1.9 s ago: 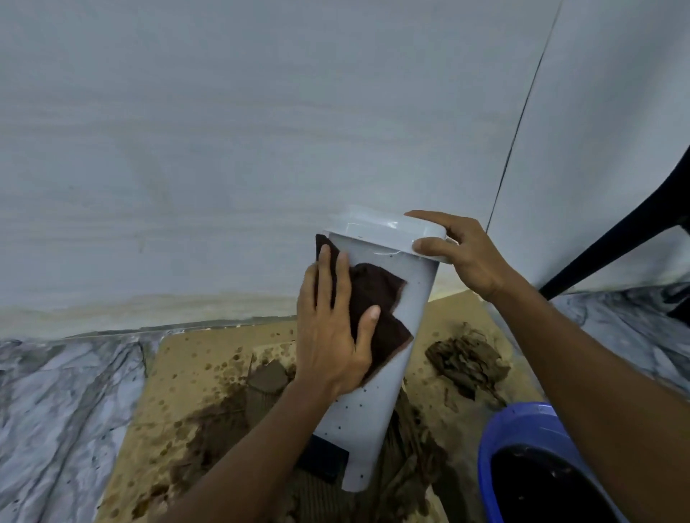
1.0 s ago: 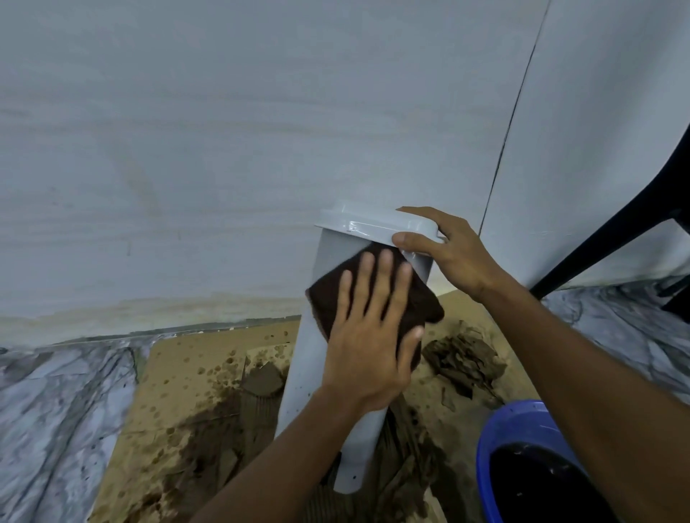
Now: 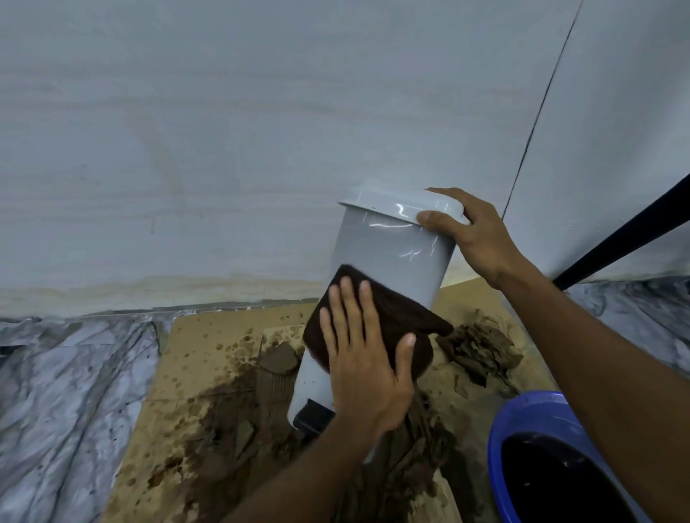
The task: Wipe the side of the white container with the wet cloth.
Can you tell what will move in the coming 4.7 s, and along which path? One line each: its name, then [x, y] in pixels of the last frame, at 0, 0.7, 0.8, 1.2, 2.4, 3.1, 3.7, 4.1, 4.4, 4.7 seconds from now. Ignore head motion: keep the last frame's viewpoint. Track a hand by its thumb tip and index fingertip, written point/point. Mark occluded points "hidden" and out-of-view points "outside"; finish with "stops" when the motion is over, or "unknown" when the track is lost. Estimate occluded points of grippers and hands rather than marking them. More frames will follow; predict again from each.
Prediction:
white pedal bin: [377, 313] [375, 316] [372, 315] [373, 311] [365, 320] [367, 317] [367, 328] [370, 330] [376, 331] [375, 334]
dark brown cloth: [374, 326] [375, 379] [372, 369] [367, 386] [334, 359] [358, 337] [350, 282] [366, 269] [368, 268] [366, 261]
left hand: [403, 329]/[359, 286] [415, 373]/[356, 350] [414, 362]/[364, 329] [403, 396]/[380, 359] [289, 340]/[297, 353] [403, 348]/[365, 300] [314, 250]/[306, 231] [384, 252]/[371, 217] [385, 232]/[374, 202] [379, 218]/[375, 195]
right hand: [422, 213]/[424, 193] [419, 215]/[418, 197] [420, 215]/[418, 197] [416, 217]/[416, 199] [402, 227]/[402, 203] [411, 222]/[410, 198] [405, 227]/[408, 200] [409, 229]/[409, 203] stops

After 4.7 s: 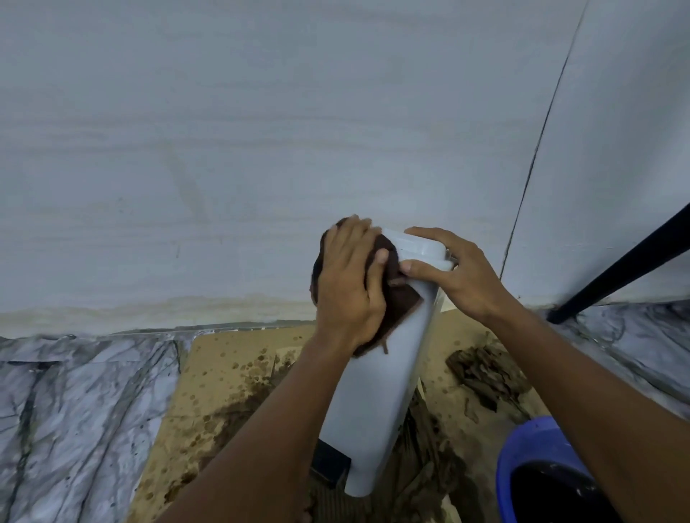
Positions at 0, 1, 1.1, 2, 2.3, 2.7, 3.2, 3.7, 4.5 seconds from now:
white pedal bin: [375, 356] [380, 364] [381, 365] [380, 367] [378, 360] [371, 351] [366, 341] [362, 361] [324, 424]
dark brown cloth: [367, 288] [383, 303] [376, 301] [389, 303] [371, 296] [368, 355] [349, 385] [356, 363] [244, 319]
left hand: [377, 249]/[375, 227] [406, 270]/[391, 243] [392, 266]/[378, 242] [411, 271]/[386, 246] [365, 259]/[347, 226] [357, 336]/[319, 304] [314, 363]/[296, 367] [384, 351]/[330, 315] [218, 296]/[248, 302]
right hand: [400, 262]/[407, 233] [425, 266]/[411, 236] [420, 257]/[407, 235] [431, 232]/[407, 233] [430, 236]/[408, 233] [423, 244]/[408, 233] [402, 263]/[403, 236] [394, 277]/[395, 241] [295, 493]/[320, 349]

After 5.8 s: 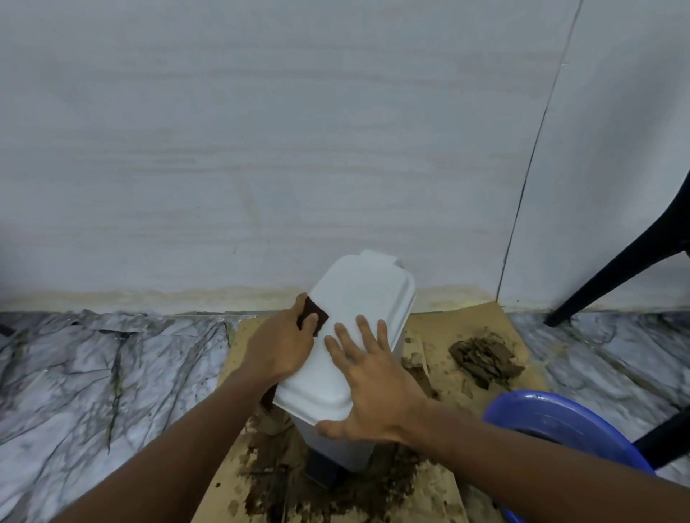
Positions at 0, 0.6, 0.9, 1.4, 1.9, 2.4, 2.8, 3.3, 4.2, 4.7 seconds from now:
white pedal bin: [345, 367] [334, 368] [348, 355] [366, 356] [357, 354] [323, 371] [301, 373] [314, 344] [326, 323] [327, 323]
dark brown cloth: [308, 320] [311, 321] [322, 312] [337, 287] [349, 269] [294, 293] [252, 314] [282, 294] [302, 295] [284, 289]
left hand: [312, 310]/[305, 287] [317, 315]/[311, 291] [326, 302]/[319, 285] [361, 278]/[359, 260] [372, 263]/[377, 270] [323, 283]/[327, 271] [277, 301]/[275, 284] [304, 274]/[303, 274] [319, 291]/[300, 271] [297, 281]/[272, 270]
right hand: [315, 423]/[326, 331] [328, 405]/[333, 312] [370, 370]/[344, 293] [374, 383]/[371, 301] [366, 388]/[343, 327] [383, 400]/[354, 341] [303, 410]/[302, 329] [362, 321]/[343, 278] [355, 267]/[355, 249] [357, 267]/[357, 250]

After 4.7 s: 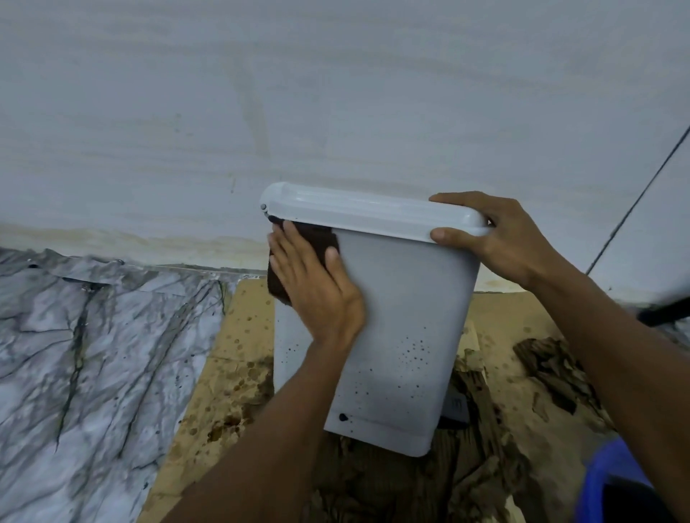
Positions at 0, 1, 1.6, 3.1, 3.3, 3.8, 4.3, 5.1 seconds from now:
dark brown cloth: [302, 257] [413, 364] [396, 423] [312, 318] [293, 386] [314, 388] [288, 264] [301, 243]
left hand: [325, 245]/[284, 224] [425, 393]/[452, 363] [398, 456]/[431, 436] [334, 313]/[297, 294] [307, 381]/[277, 392] [334, 380]/[298, 394] [304, 257]/[271, 242] [325, 232]/[307, 202]

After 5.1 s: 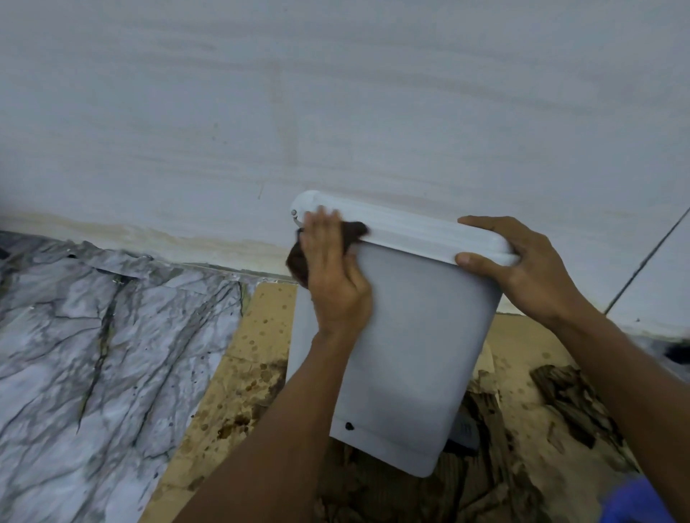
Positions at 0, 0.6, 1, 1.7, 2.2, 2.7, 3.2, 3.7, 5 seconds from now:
white pedal bin: [390, 332] [392, 331] [393, 331] [395, 328] [392, 340] [383, 395] [385, 415] [456, 444] [440, 459]
dark brown cloth: [322, 251] [376, 264] [328, 290] [413, 414] [310, 316] [367, 282] [285, 283] [363, 308] [384, 386]
left hand: [346, 243]/[331, 213] [412, 277]/[402, 239] [361, 285]/[329, 255] [424, 447]/[453, 421] [321, 303]/[295, 285] [424, 273]/[436, 261] [340, 274]/[331, 238] [436, 304]/[423, 284] [462, 381]/[467, 323]
right hand: [461, 254]/[464, 222] [464, 254]/[466, 222] [472, 244]/[466, 222] [468, 250]/[469, 222] [463, 273]/[465, 233] [459, 398]/[452, 297] [491, 456]/[478, 351] [662, 487]/[660, 375] [596, 381]/[550, 303]

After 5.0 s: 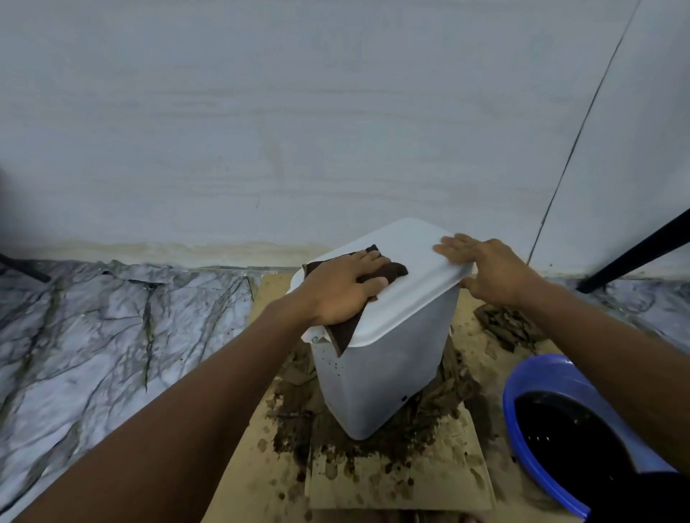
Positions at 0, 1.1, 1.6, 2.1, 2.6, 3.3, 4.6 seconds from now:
white pedal bin: [383, 327] [370, 329] [399, 332] [417, 317] [418, 286] [422, 284] [418, 276]
dark brown cloth: [347, 288] [309, 286] [359, 274] [395, 235] [399, 255] [402, 249] [425, 269]
left hand: [381, 275]/[387, 253] [322, 264]/[322, 247] [371, 248]/[372, 241] [383, 213]/[397, 217] [414, 259]/[402, 228] [405, 237]/[386, 214] [449, 281]/[437, 246]
right hand: [462, 279]/[436, 241] [300, 342]/[328, 270] [397, 312]/[395, 252] [437, 259]/[438, 220] [450, 205]/[446, 189] [457, 202]/[451, 189] [455, 196]/[453, 189]

